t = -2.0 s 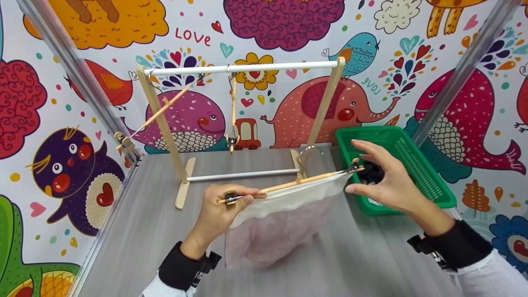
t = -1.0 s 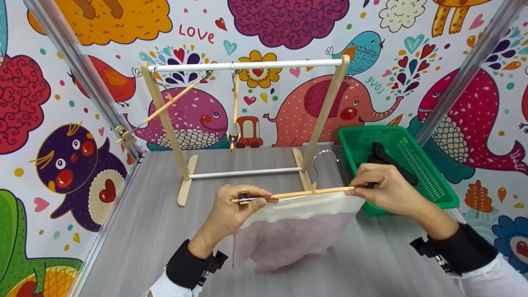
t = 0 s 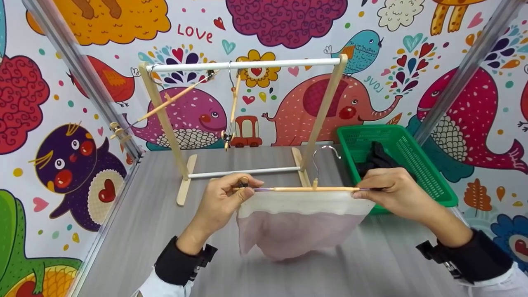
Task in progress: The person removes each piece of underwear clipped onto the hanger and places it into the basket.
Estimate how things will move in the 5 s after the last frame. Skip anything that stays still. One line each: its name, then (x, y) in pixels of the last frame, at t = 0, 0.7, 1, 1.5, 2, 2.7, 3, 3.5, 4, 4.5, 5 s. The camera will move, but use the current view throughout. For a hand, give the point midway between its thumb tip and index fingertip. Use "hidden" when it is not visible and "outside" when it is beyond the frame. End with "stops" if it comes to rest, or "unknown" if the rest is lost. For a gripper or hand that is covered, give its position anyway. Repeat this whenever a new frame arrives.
wooden clip hanger: (312, 189) (313, 189) (312, 191) (308, 193) (306, 195) (298, 194) (298, 194) (300, 196) (303, 196) (303, 195) (298, 188)
pink underwear with white waistband: (299, 223) (383, 244) (352, 240) (349, 241) (348, 243) (344, 240) (345, 240) (346, 239) (347, 239) (325, 243) (325, 243)
left hand: (257, 191) (258, 193) (264, 195) (270, 199) (267, 207) (258, 207) stops
right hand: (355, 199) (357, 200) (356, 201) (351, 201) (351, 200) (359, 193) (361, 192) (362, 191) (364, 191) (364, 190) (365, 181)

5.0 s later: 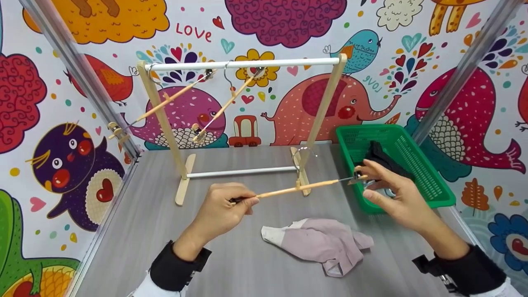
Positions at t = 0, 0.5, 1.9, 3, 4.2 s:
wooden clip hanger: (298, 188) (293, 180) (277, 155) (277, 142) (281, 119)
left hand: (260, 206) (257, 201) (251, 185) (254, 171) (263, 144)
right hand: (364, 180) (361, 186) (327, 241) (322, 248) (328, 243)

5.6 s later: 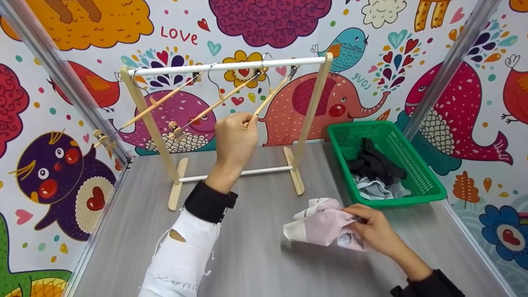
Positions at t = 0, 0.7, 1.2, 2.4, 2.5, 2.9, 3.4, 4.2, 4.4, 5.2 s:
wooden clip hanger: (271, 97) (273, 99) (274, 101) (262, 99) (264, 99) stops
pink underwear with white waistband: (326, 225) (333, 210) (343, 202) (367, 186) (370, 183) (381, 168) (397, 148) (412, 146) (391, 169) (391, 169)
left hand: (257, 119) (258, 123) (259, 128) (255, 140) (257, 143) (257, 143) (254, 149) (254, 168) (252, 173) (247, 193)
right hand: (341, 221) (350, 209) (361, 202) (389, 186) (393, 183) (407, 167) (422, 148) (432, 146) (428, 151) (422, 154)

